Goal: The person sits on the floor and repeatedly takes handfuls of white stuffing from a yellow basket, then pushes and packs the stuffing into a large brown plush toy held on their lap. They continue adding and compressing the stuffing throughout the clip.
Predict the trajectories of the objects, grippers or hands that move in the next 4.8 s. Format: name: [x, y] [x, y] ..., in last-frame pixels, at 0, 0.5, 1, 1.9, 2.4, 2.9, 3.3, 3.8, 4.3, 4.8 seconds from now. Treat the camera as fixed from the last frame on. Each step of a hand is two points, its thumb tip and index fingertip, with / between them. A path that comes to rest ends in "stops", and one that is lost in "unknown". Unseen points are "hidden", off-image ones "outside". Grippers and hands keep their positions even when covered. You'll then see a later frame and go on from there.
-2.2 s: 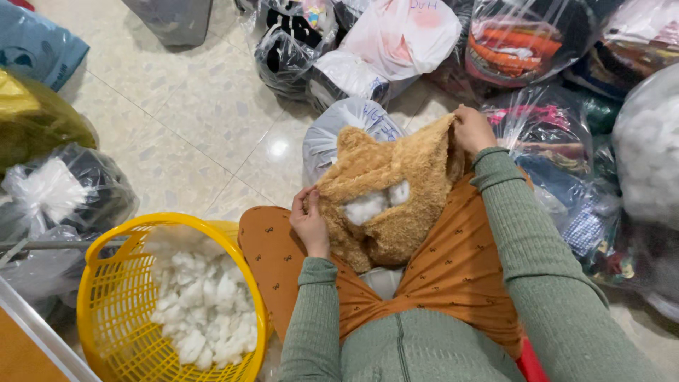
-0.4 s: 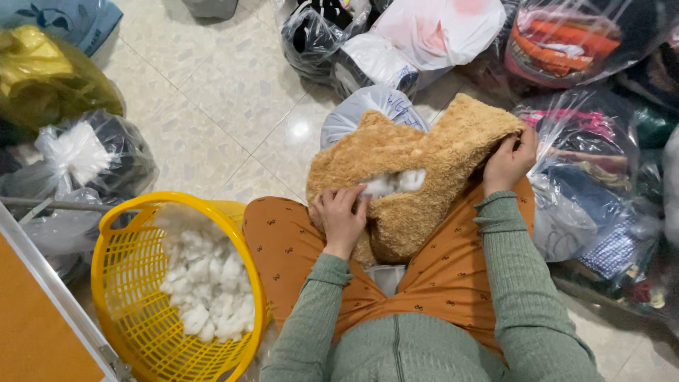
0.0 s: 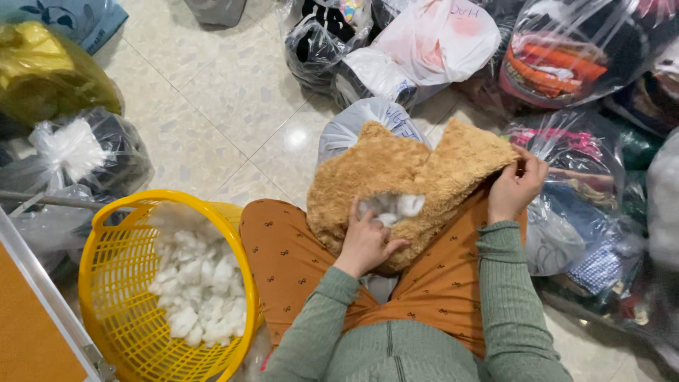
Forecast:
brown plush toy: [398, 191] [389, 187] [385, 186] [379, 193] [378, 223] [390, 227] [396, 223] [397, 211] [384, 196] [394, 197]
handful of white stuffing: hidden hidden hidden hidden hidden hidden hidden [216, 272] [378, 213] [405, 212]
left hand: [402, 241]/[384, 238] [395, 250]/[394, 247] [397, 248]/[400, 218] [389, 253]/[379, 219] [346, 253]/[333, 224] [244, 270]/[232, 254] [269, 268]/[265, 261] [217, 292]/[208, 279] [362, 232]/[371, 215] [393, 233]/[406, 214]
right hand: [513, 158]/[514, 147] [406, 232]/[397, 216] [408, 242]/[413, 239] [383, 247]/[380, 215] [378, 263]/[378, 246] [391, 264]/[393, 253] [398, 267]/[401, 249] [405, 253]/[405, 238] [400, 250]/[396, 239] [407, 249]/[403, 238]

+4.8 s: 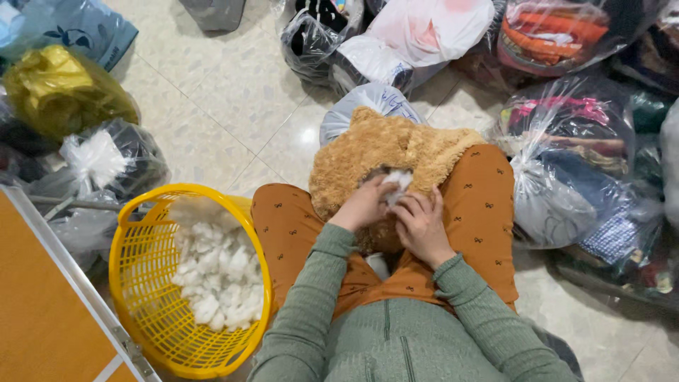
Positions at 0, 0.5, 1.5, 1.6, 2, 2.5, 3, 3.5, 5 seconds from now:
left hand: [386, 206]/[398, 187] [390, 189]/[391, 171] [407, 218]/[399, 188] [409, 234]/[396, 205] [396, 236]/[389, 207] [406, 226]/[414, 202] [383, 186]/[383, 181] [391, 181]/[374, 187] [258, 261]/[230, 237]
right hand: [399, 220]/[394, 209] [398, 211]/[398, 197] [408, 212]/[410, 211] [406, 213]/[406, 215] [404, 214]/[406, 213] [407, 215]/[410, 212] [410, 179]/[413, 168] [415, 157]/[418, 147] [404, 165]/[408, 160]

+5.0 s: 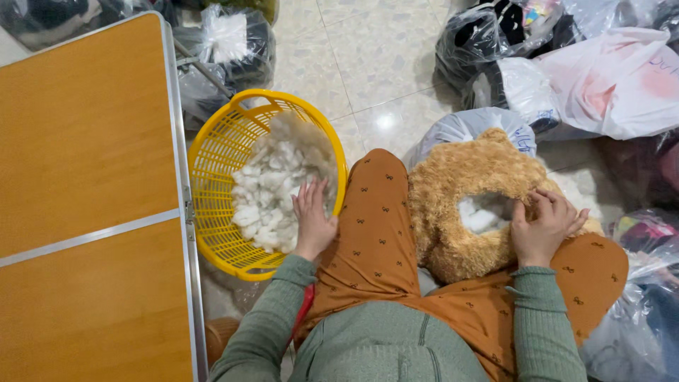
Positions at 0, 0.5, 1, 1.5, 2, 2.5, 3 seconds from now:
brown plush toy: [483, 207] [490, 205] [490, 205] [487, 207] [494, 211] [482, 226] [485, 224]
yellow plastic basket of stuffing: [267, 185] [270, 179] [274, 148] [351, 54] [537, 51] [534, 77] [531, 75]
left hand: [334, 213]/[324, 179] [319, 249]/[325, 224] [330, 192]/[331, 183] [369, 140]/[380, 122] [488, 133]/[503, 126] [497, 203]/[499, 178] [491, 208]/[495, 184]
right hand: [520, 205]/[527, 202] [517, 205]/[525, 201] [514, 207]/[523, 198] [509, 210]/[516, 205] [509, 204]/[518, 200] [569, 174]/[632, 163] [560, 186]/[571, 170]

